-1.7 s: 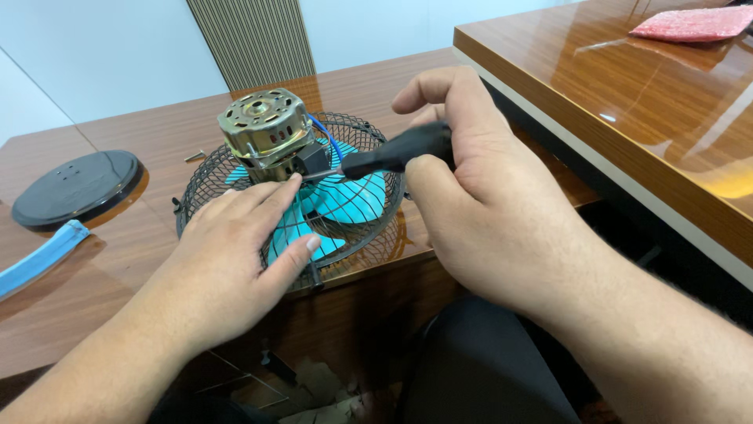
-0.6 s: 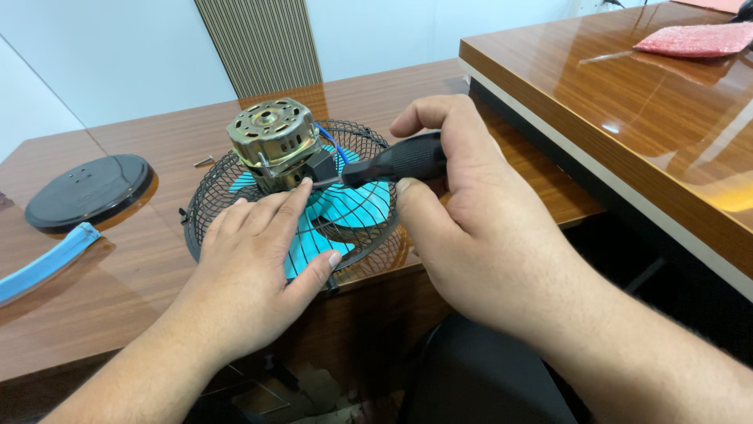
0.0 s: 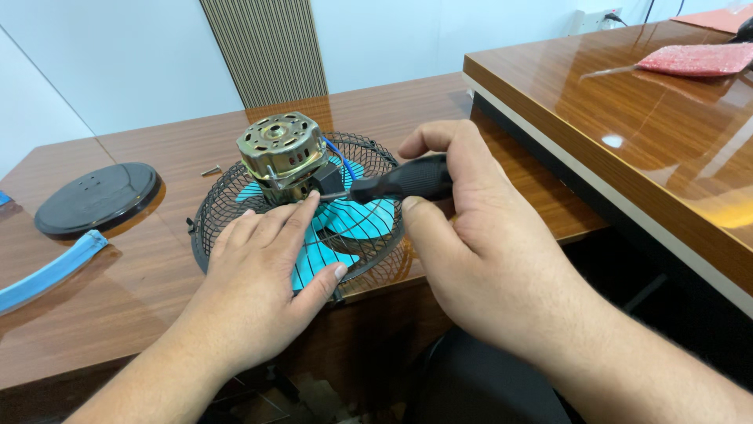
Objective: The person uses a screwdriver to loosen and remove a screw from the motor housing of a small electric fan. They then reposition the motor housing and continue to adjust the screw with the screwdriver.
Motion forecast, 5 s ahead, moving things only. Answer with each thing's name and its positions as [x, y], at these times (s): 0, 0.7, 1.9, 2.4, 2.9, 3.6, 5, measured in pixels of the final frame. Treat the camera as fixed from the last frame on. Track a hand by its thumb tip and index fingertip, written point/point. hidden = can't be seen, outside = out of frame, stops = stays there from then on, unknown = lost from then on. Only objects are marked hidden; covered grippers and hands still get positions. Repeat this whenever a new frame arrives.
black-handled screwdriver: [394, 184] [391, 186] [387, 191] [391, 187] [449, 116] [435, 134] [425, 147]
small fan with metal motor, wire cage and turquoise blades: [301, 212] [301, 212] [301, 212] [301, 212] [301, 212] [301, 217] [315, 232]
left hand: [340, 269]/[313, 191] [340, 269]/[315, 190] [339, 269]/[313, 192] [338, 270]/[312, 192] [336, 276]/[303, 196] [263, 242]/[239, 206] [307, 261]/[273, 234]
right hand: [406, 202]/[409, 150] [410, 212]/[402, 167] [401, 166]/[401, 161] [413, 181]/[420, 166] [501, 86]/[503, 82] [482, 97]/[477, 94] [467, 102]/[470, 99]

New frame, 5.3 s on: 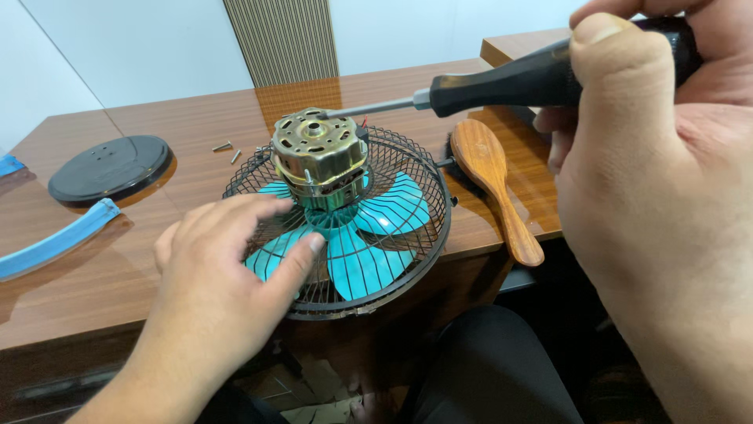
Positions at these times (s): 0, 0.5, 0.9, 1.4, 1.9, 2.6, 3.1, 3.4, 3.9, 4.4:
black-handled screwdriver: [506, 86] [510, 124] [517, 125] [524, 119] [528, 111] [483, 125] [462, 144] [461, 141] [500, 110] [499, 107]
small fan with metal motor, wire cage and turquoise blades: [331, 213] [327, 211] [327, 212] [328, 210] [321, 197] [312, 192] [311, 187] [308, 183] [315, 198] [309, 205]
left hand: [313, 249]/[281, 208] [333, 204]/[270, 97] [346, 190]/[270, 83] [341, 179]/[278, 92] [301, 139]/[252, 90] [288, 136]/[240, 88] [282, 125]/[236, 90] [281, 127]/[234, 92] [308, 159]/[260, 100] [319, 175]/[270, 110]
right hand: [603, 24]/[573, 37] [597, 44]/[572, 89] [604, 47]/[577, 82] [623, 33]/[592, 78] [625, 50]/[592, 84] [528, 76]/[534, 73] [500, 113]/[503, 111] [501, 113]/[501, 108] [559, 73]/[565, 79] [559, 73]/[567, 76]

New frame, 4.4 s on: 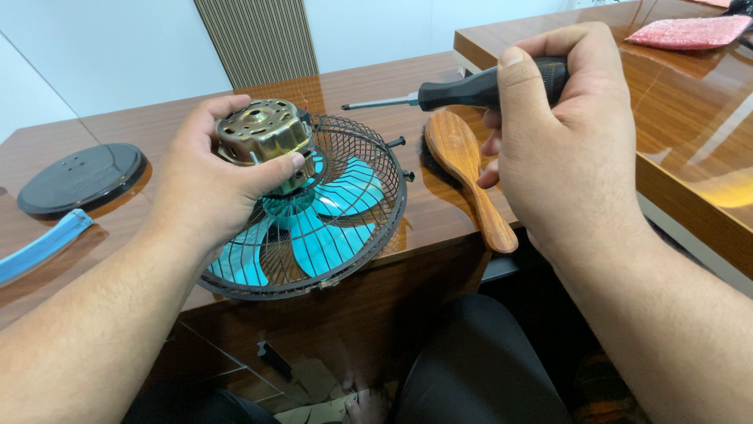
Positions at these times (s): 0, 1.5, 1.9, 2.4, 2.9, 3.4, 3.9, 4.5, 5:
black-handled screwdriver: [459, 92] [445, 104] [434, 107] [421, 138] [406, 153] stops
small fan with metal motor, wire cage and turquoise blades: [289, 198] [299, 196] stops
left hand: [297, 168]/[247, 107] [203, 258]/[173, 197] [226, 266]/[200, 217] [230, 287]/[223, 257] [254, 302]/[254, 267] [257, 293]/[260, 270] [260, 297]/[258, 279] [259, 300]/[259, 283] [262, 300]/[258, 287]
right hand: [510, 57]/[520, 59] [494, 77]/[498, 84] [478, 80]/[486, 83] [454, 119]/[463, 122] [435, 143]/[441, 142] [431, 148]/[437, 145] [433, 145]/[438, 144] stops

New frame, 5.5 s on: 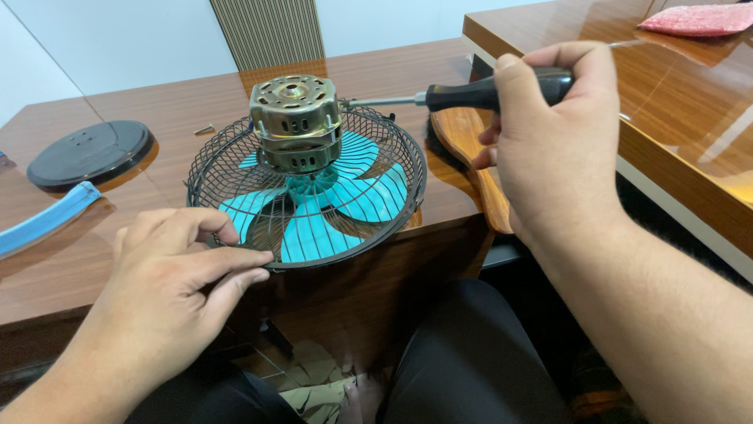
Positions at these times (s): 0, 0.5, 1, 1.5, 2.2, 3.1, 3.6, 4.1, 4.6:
black-handled screwdriver: [461, 95] [495, 60] [479, 66] [449, 90] [442, 99] [422, 100] [421, 90] [424, 88] [421, 84]
small fan with metal motor, wire cage and turquoise blades: [308, 181] [323, 176] [326, 173] [329, 171] [329, 170] [329, 167] stops
left hand: [253, 286]/[256, 264] [332, 275]/[331, 253] [275, 206]/[239, 111] [307, 208]/[286, 165] [325, 210]/[296, 171] [344, 174]/[342, 167] [342, 174]/[341, 168] [344, 171]/[343, 161] [343, 167]/[342, 158]
right hand: [505, 58]/[528, 61] [550, 29]/outside [512, 31]/outside [470, 58]/outside [449, 68]/[478, 36] [440, 73]/[456, 38] [438, 46]/[451, 50] [435, 42]/[451, 50] [445, 40]/[459, 64]

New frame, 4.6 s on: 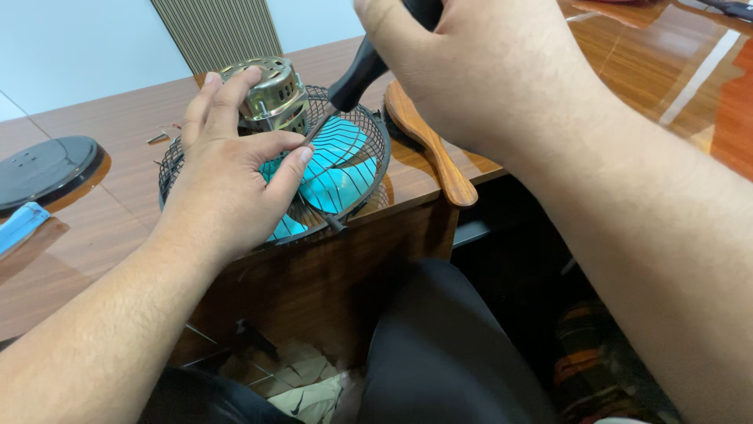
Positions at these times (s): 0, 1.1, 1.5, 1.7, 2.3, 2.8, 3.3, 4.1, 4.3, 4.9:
black-handled screwdriver: [368, 64] [353, 69] [360, 75] [352, 72] [354, 74] [360, 72] [363, 76] [351, 71] [361, 74] [366, 72]
right hand: [387, 14]/[406, 41] [377, 31]/[381, 52] [364, 9]/[378, 31] [376, 28]/[377, 62] [355, 16]/[368, 13] [355, 4]/[365, 18] [366, 9]/[376, 19] [370, 38]/[363, 24] [368, 20]/[383, 41] [357, 9]/[382, 20]

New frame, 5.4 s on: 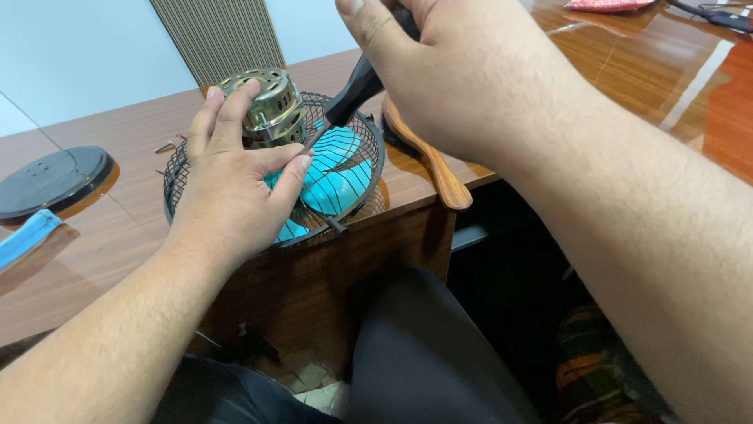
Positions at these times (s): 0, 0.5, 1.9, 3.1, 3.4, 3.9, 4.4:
black-handled screwdriver: [362, 82] [361, 81] [348, 73] [360, 82] [352, 79] stops
right hand: [356, 11]/[373, 34] [357, 19]/[374, 48] [362, 53]/[352, 24] [351, 16]/[363, 34] [370, 56]/[365, 30] [367, 61]/[362, 27] [377, 48]/[370, 19]

